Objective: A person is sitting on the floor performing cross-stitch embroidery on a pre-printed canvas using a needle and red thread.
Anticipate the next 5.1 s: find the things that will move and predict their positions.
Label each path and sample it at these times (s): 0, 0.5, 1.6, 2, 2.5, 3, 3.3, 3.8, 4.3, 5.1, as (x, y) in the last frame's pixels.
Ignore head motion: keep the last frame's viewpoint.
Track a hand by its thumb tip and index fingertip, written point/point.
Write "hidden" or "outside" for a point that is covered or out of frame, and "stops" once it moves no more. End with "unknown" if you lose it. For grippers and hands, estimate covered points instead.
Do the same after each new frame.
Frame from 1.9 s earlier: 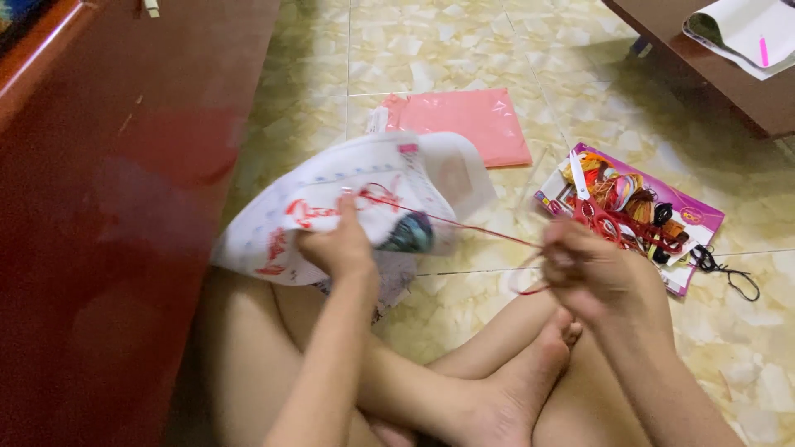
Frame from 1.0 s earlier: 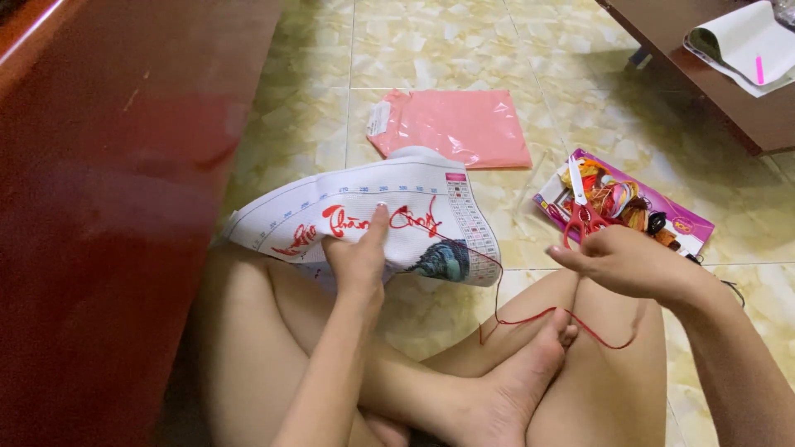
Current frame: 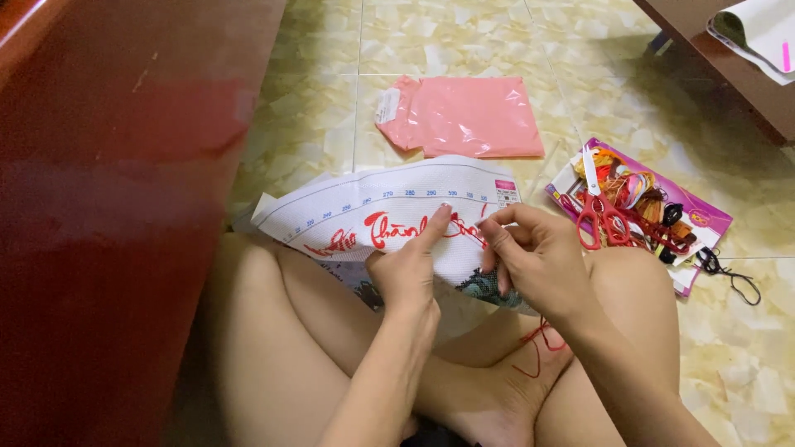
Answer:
white printed cross-stitch canvas: (397, 221) (403, 224) (406, 225) (406, 225) (402, 225) (401, 225) (433, 231) (439, 246) (460, 231) (467, 243)
needle with red thread: (477, 225) (481, 223) (474, 234) (476, 237) (474, 238) (474, 235) (468, 242) (464, 244) (486, 217) (478, 227)
left hand: (460, 209)/(415, 218) (472, 232)/(418, 226) (472, 238)/(423, 229) (476, 247)/(433, 223) (478, 249)/(430, 227) (472, 250)/(441, 236) (420, 226)/(420, 234) (448, 242)/(439, 208) (457, 213)/(455, 212) (463, 225)/(465, 230)
right hand: (488, 222)/(480, 233) (494, 217)/(481, 220) (487, 234)/(477, 244) (487, 235)/(486, 255) (483, 242)/(471, 240) (480, 237)/(471, 233) (474, 248)/(469, 242) (473, 254)/(463, 250) (491, 218)/(490, 219) (503, 239)/(481, 245)

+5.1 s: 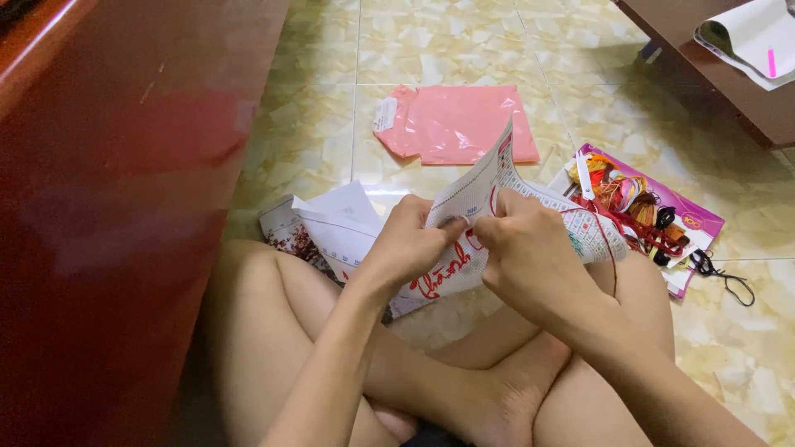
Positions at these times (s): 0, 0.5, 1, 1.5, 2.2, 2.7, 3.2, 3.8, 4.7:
white printed cross-stitch canvas: (462, 242) (464, 229) (465, 227) (463, 225) (467, 235) (467, 253) stops
left hand: (458, 224)/(460, 229) (452, 208)/(448, 221) (454, 209)/(452, 225) (453, 207)/(452, 222) (461, 215)/(463, 233) (476, 231)/(453, 224) (480, 229)/(456, 218) (477, 226)/(448, 214) (475, 224)/(459, 222)
right hand: (497, 237)/(477, 243) (497, 230)/(490, 229) (489, 237)/(479, 236) (489, 238)/(479, 233) (480, 237)/(474, 233) (491, 235)/(487, 226) (485, 243)/(484, 231) stops

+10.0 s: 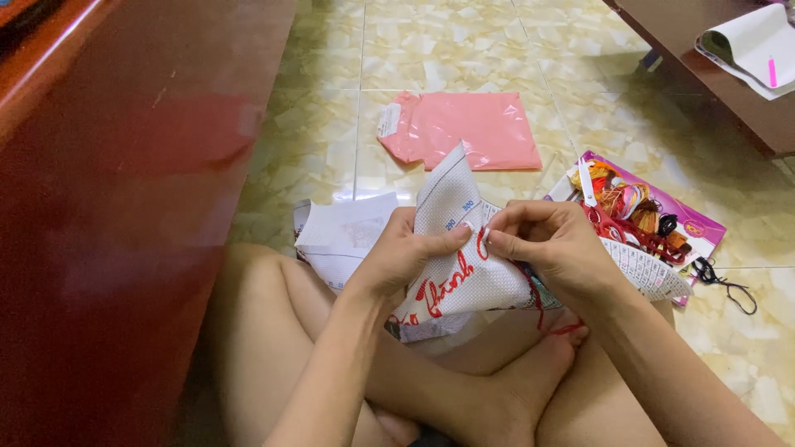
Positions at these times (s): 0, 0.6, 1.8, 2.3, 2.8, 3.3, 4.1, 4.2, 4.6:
white printed cross-stitch canvas: (475, 261) (474, 261) (479, 264) (480, 269) (482, 269) (473, 279) (527, 274) (494, 290) (496, 235)
needle with red thread: (486, 233) (489, 233) (466, 244) (476, 231) (467, 227) (461, 236) (411, 258) (456, 242) (588, 221)
left hand: (475, 231)/(463, 228) (476, 232)/(466, 232) (452, 223)/(450, 236) (478, 227)/(463, 232) (459, 217)/(466, 228) (466, 247)/(460, 245) (487, 250)/(477, 251) (497, 249)/(484, 256) (465, 232)/(463, 223)
right hand: (481, 245)/(482, 235) (487, 242)/(488, 242) (464, 231)/(465, 243) (466, 219)/(477, 230) (476, 215)/(472, 230) (480, 213)/(462, 246) (432, 248)/(427, 263) (478, 223)/(471, 218) (603, 184)/(612, 162)

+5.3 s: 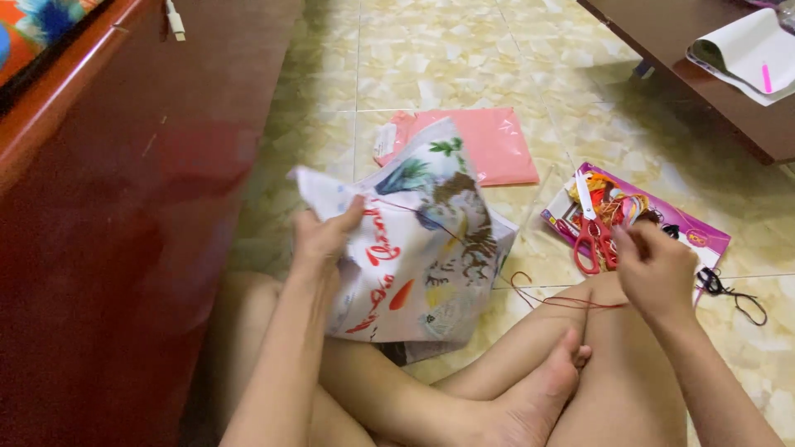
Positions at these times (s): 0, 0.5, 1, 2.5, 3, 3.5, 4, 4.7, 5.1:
white printed cross-stitch canvas: (416, 242) (485, 247) (484, 252) (491, 255) (494, 261) (497, 265) (502, 285) stops
needle with red thread: (616, 231) (470, 218) (468, 227) (473, 237) (473, 242) (475, 246) (478, 261) (478, 265) (472, 269)
left hand: (359, 206)/(355, 206) (434, 246)/(434, 213) (454, 257)/(450, 225) (460, 258)/(461, 224) (463, 265)/(466, 230) (467, 264)/(452, 242) (461, 280)/(462, 254) (465, 281)/(465, 256) (462, 269)/(459, 253)
right hand: (620, 233)/(622, 240) (487, 224)/(476, 220) (486, 231)/(474, 229) (500, 230)/(479, 236) (497, 234)/(480, 242) (475, 238)/(473, 242) (478, 258)/(477, 261) (476, 265)/(473, 265) (472, 273)/(469, 266)

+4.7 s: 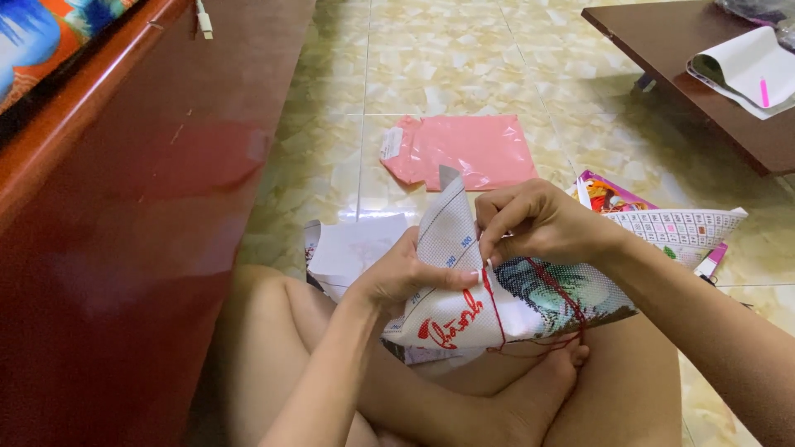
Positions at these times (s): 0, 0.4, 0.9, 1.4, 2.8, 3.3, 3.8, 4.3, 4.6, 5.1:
white printed cross-stitch canvas: (512, 286) (511, 285) (508, 277) (510, 266) (442, 245) (432, 258) (463, 258) (503, 246) (504, 252) (503, 254)
needle with red thread: (487, 262) (481, 266) (479, 238) (443, 246) (529, 240) (711, 294) (546, 188) (487, 219) stops
left hand: (474, 277)/(473, 254) (471, 266)/(467, 251) (451, 227)/(434, 233) (455, 240)/(433, 242) (371, 214)/(356, 226) (347, 217)/(351, 222) (442, 210)/(428, 216) (479, 219)/(456, 224) stops
right hand: (484, 263)/(482, 262) (481, 270)/(479, 263) (478, 247)/(473, 187) (438, 233)/(444, 255) (532, 205)/(532, 199) (723, 287)/(725, 309) (549, 195)/(541, 193) (492, 206)/(495, 218) (490, 209)/(493, 224) (489, 210)/(490, 225)

